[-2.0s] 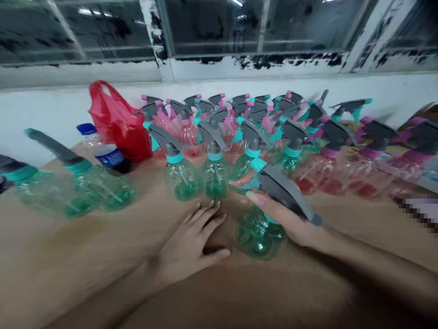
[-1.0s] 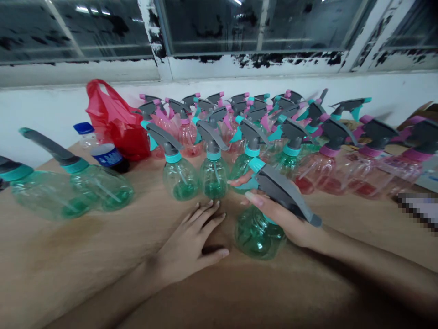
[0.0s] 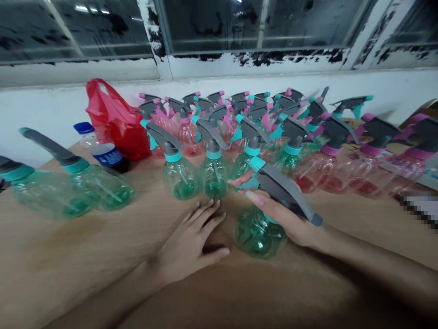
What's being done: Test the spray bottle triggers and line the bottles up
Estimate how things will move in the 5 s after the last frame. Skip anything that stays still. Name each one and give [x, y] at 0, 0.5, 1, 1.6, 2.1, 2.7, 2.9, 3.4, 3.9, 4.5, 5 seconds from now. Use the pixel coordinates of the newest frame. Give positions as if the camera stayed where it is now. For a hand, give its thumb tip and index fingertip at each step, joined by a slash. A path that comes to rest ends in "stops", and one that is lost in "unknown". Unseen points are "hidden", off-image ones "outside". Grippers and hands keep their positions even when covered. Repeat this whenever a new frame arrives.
green spray bottle with grey and teal trigger: [265, 217] [265, 216] [265, 215] [265, 216] [265, 215] [269, 221] [266, 220] [219, 235] [125, 251] [126, 196] [138, 181]
left hand: [228, 253]/[226, 214] [227, 253]/[225, 215] [227, 251]/[225, 214] [227, 253]/[226, 214] [226, 250]/[226, 214] [226, 250]/[226, 214] [226, 251]/[226, 214] [224, 277]/[214, 219] [146, 284]/[137, 231] [125, 237]/[123, 209] [125, 244]/[129, 222]
right hand: [248, 196]/[240, 187] [247, 196]/[240, 188] [246, 197]/[239, 184] [246, 196]/[238, 185] [247, 198]/[238, 186] [246, 203]/[244, 200] [247, 206]/[239, 191] [187, 230]/[181, 202] [48, 262]/[76, 213] [114, 199]/[136, 178] [132, 182]/[145, 163]

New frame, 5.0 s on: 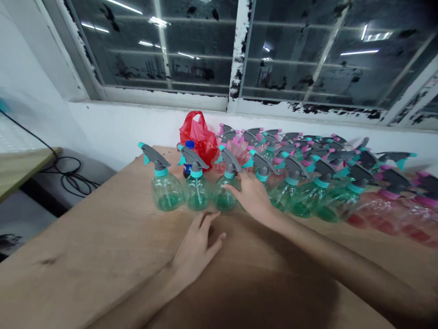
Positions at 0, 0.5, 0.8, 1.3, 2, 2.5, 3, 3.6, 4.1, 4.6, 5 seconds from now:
green spray bottle with grey and teal trigger: [259, 171] [259, 171] [259, 171] [260, 196] [336, 241] [351, 239] [361, 238] [374, 237] [370, 237] [369, 237] [372, 237]
left hand: [221, 233]/[221, 217] [223, 235]/[223, 219] [226, 238]/[225, 220] [227, 237]/[226, 222] [334, 278]/[310, 224] [347, 282]/[316, 231] [313, 272]/[295, 231] [314, 270]/[301, 230] [314, 271]/[299, 232] stops
right hand: [226, 185]/[233, 173] [264, 197]/[261, 189] [263, 189]/[267, 176] [256, 201]/[264, 186] [346, 252]/[329, 201] [348, 223]/[325, 202] unknown

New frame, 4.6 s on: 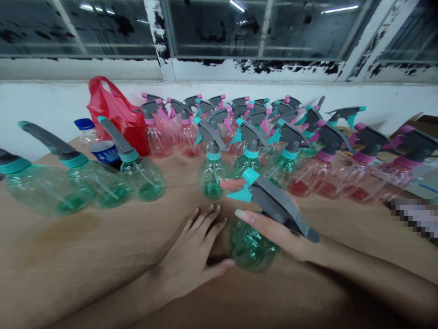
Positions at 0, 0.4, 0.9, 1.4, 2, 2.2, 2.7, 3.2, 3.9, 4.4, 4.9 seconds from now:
right hand: [239, 214]/[226, 187] [239, 215]/[226, 189] [239, 215]/[233, 205] [237, 213]/[231, 194] [239, 211]/[231, 196] [237, 213]/[231, 196] [239, 212]/[228, 189] [239, 212]/[230, 194] stops

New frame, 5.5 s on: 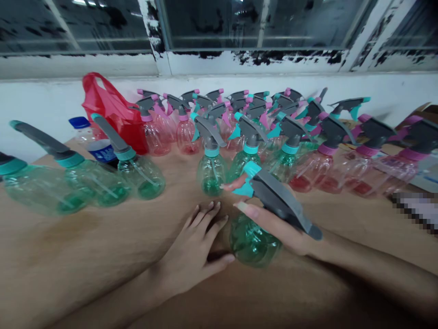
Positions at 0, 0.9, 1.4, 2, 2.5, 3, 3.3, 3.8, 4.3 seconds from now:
green spray bottle with grey and teal trigger: [260, 225] [260, 225] [260, 225] [260, 225] [261, 225] [260, 224] [260, 225] [258, 225] [193, 224]
left hand: [233, 258]/[227, 217] [233, 259]/[227, 219] [233, 259]/[227, 219] [233, 258]/[228, 219] [233, 258]/[227, 218] [232, 258]/[226, 219] [232, 258]/[227, 219] [234, 262]/[229, 217] [203, 253]/[189, 209]
right hand: [241, 209]/[233, 195] [239, 209]/[230, 190] [238, 211]/[232, 192] [239, 211]/[229, 188] [242, 211]/[238, 202] [240, 213]/[232, 193] [239, 213]/[232, 192] [240, 210]/[230, 192] [156, 206]/[158, 184]

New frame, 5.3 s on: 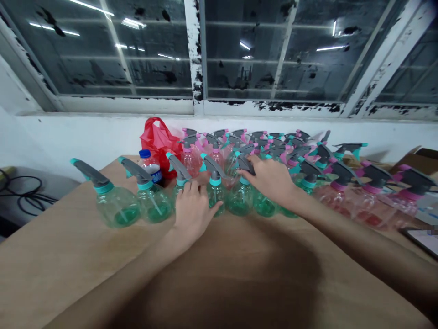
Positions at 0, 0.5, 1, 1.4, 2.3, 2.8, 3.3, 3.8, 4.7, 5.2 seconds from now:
green spray bottle with grey and teal trigger: [241, 188] [255, 209] [298, 255] [322, 256] [313, 245] [316, 248] [314, 244] stops
left hand: [220, 200]/[206, 187] [253, 236]/[231, 199] [307, 286]/[288, 236] [336, 298]/[311, 238] unknown
right hand: [241, 170]/[250, 161] [255, 188]/[263, 182] [325, 279]/[296, 209] [322, 245]/[305, 218] [301, 229]/[288, 216] [308, 228]/[301, 235] [302, 226]/[288, 213] [302, 225]/[291, 214] stops

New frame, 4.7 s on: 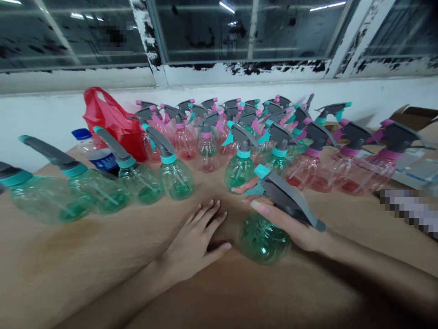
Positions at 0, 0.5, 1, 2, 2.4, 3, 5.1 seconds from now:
right hand: [253, 206]/[243, 197] [254, 203]/[245, 194] [254, 203]/[245, 194] [253, 204]/[244, 194] [260, 202]/[256, 208] [254, 202]/[244, 193] unknown

